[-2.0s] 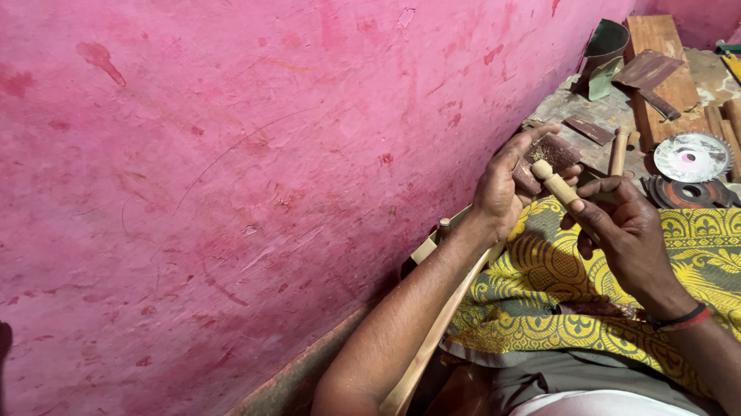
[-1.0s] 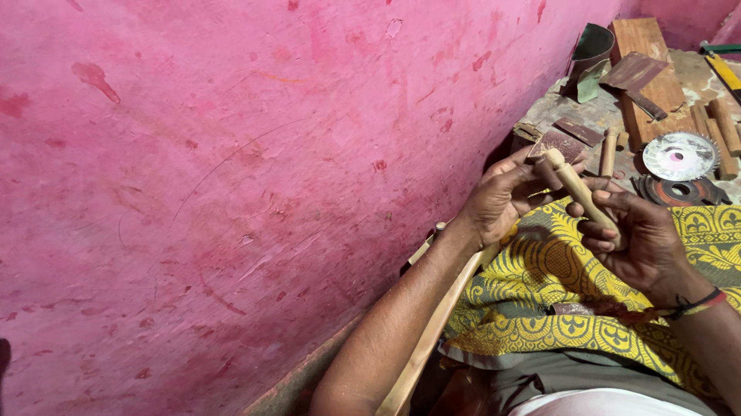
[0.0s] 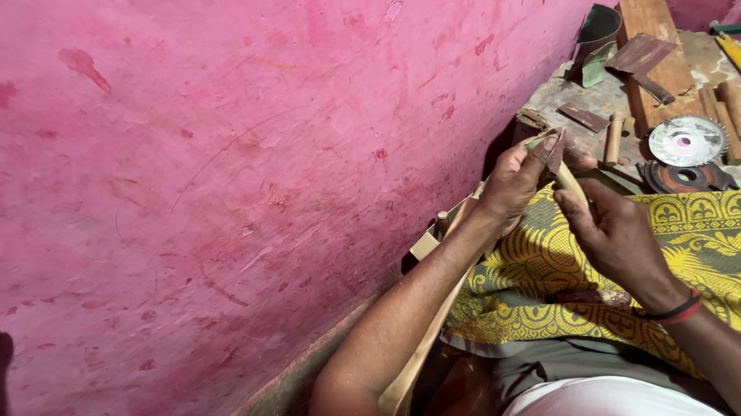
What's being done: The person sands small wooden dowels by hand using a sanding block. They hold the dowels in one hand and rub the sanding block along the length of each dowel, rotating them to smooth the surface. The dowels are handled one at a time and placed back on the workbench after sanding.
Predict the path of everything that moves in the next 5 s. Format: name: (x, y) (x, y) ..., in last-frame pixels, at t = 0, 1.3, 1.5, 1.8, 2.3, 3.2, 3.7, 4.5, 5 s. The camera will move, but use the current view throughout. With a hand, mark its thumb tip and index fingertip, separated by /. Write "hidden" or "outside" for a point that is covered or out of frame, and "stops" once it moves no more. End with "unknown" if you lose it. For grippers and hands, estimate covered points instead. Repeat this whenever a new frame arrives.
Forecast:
pale wooden dowel with rounded knob: (574, 191) (594, 197) (579, 189) (587, 201) (583, 197) (574, 189) (575, 185) (568, 192) (563, 190)
left hand: (552, 134)/(575, 156) (540, 134)/(562, 161) (544, 130)/(562, 156) (530, 133)/(557, 161) (537, 137)/(569, 160) (535, 128)/(565, 152) (540, 129)/(551, 162) (535, 130)/(561, 157) (537, 132)/(570, 154)
right hand: (566, 189)/(551, 206) (585, 180)/(546, 200) (577, 190)/(560, 203) (572, 188)/(554, 217) (585, 180)/(546, 204) (566, 190)/(555, 201) (572, 191)/(566, 195) (566, 189)/(547, 209) (566, 187)/(551, 210)

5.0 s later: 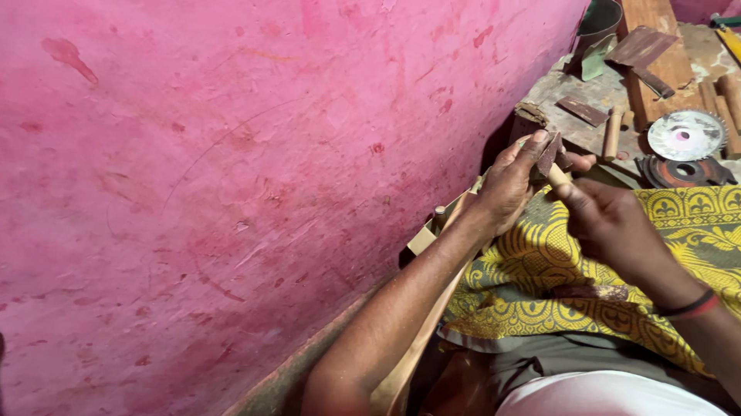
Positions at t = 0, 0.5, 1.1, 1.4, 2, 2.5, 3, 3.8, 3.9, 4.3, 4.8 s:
pale wooden dowel with rounded knob: (566, 188) (574, 188) (572, 193) (578, 188) (579, 182) (581, 192) (591, 193) (582, 184) (574, 186) (579, 183) (595, 198)
folded maroon sandpaper: (551, 154) (556, 157) (556, 159) (558, 152) (556, 153) (554, 150) (568, 151) (558, 155) (551, 157) (554, 154) (563, 154)
left hand: (539, 130)/(573, 151) (549, 126)/(573, 158) (546, 137)/(572, 154) (546, 133)/(576, 157) (545, 129)/(579, 145) (539, 127)/(572, 155) (542, 138)/(587, 145) (542, 129)/(580, 158) (543, 126)/(576, 156) (538, 125)/(567, 153) (549, 130)/(582, 162)
right hand: (570, 185)/(554, 209) (573, 183)/(561, 202) (573, 183)/(566, 215) (583, 180)/(568, 206) (584, 182)/(570, 208) (589, 173)/(567, 205) (591, 175)/(579, 211) (571, 180)/(558, 207) (573, 179)/(558, 207) (581, 184)/(572, 212) (602, 172)/(574, 212)

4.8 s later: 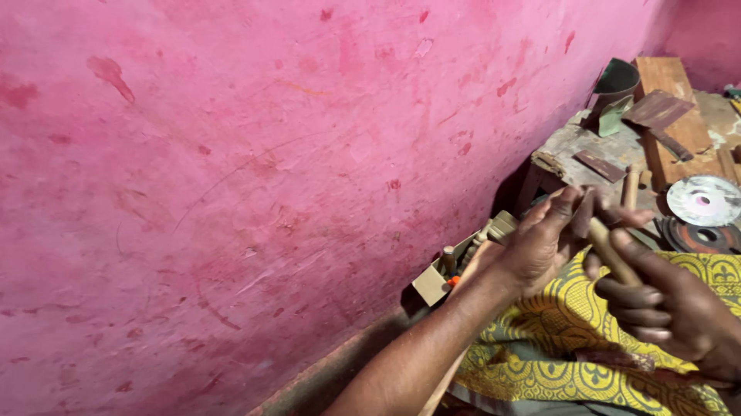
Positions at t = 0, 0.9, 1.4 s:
pale wooden dowel with rounded knob: (615, 258) (610, 252) (597, 248)
left hand: (573, 187)/(604, 221) (564, 187)/(583, 228) (563, 188)/(600, 211)
right hand: (623, 233)/(593, 270) (615, 241)/(581, 264) (592, 254)/(596, 264)

